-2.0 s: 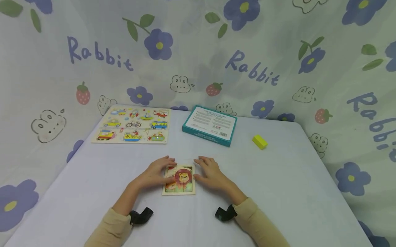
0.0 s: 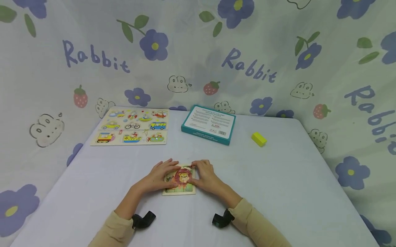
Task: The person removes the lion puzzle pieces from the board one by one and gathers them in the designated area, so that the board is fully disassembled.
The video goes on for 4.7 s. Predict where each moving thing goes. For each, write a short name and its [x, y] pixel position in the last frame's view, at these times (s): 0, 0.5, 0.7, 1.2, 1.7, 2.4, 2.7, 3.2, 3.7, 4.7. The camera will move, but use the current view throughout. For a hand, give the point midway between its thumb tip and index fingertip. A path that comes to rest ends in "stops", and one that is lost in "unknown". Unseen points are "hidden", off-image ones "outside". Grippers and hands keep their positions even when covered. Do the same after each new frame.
dark green and red corner puzzle piece: [189, 169] [188, 169] [188, 169] [188, 169] [191, 168] [198, 172] [204, 170] [219, 165] [225, 164] [226, 165]
right hand: [185, 175] [185, 175] [184, 176] [187, 172] [191, 169] [197, 170] [203, 168] [219, 162] [224, 161] [227, 161]

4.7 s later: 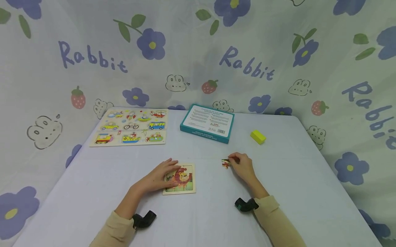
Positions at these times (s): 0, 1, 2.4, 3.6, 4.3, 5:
left hand: [175, 178] [174, 177] [164, 170] [163, 170] unknown
right hand: [227, 159] [218, 162] [183, 176] [182, 175] stops

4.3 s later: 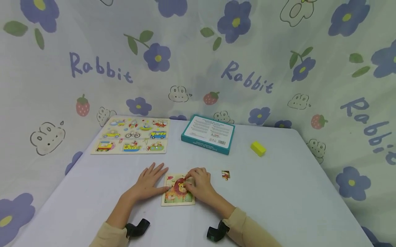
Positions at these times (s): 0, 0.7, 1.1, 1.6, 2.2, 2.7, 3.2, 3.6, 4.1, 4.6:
cream puzzle piece with red mane: [180, 179] [179, 179] [180, 178] [180, 179] [180, 177] [181, 176] [182, 173] [186, 171] [194, 168] [203, 166]
right hand: [180, 184] [180, 183] [181, 182] [181, 181] [182, 180] [182, 180] [183, 177] [188, 174] [197, 171] [205, 168]

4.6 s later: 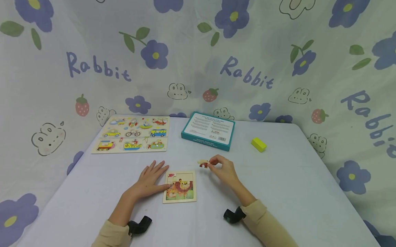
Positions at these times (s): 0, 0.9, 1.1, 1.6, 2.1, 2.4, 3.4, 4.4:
cream puzzle piece with red mane: [203, 163] [211, 168] [212, 169] [212, 169] [212, 170] [212, 171] hidden [213, 171]
right hand: [205, 165] [211, 168] [212, 170] [212, 170] [213, 170] [213, 170] [196, 180] [176, 184]

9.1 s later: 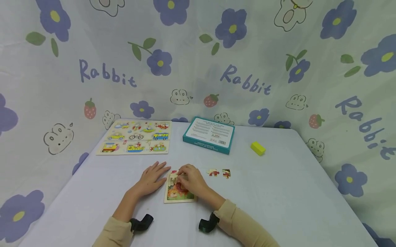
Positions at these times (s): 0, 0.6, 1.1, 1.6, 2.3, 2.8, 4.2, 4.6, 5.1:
cream corner puzzle piece with pink mark: [174, 174] [184, 169] [194, 168] [202, 168] stops
right hand: [173, 179] [182, 174] [193, 172] [201, 171] [200, 173] [201, 173] [199, 174] [190, 182] [187, 188]

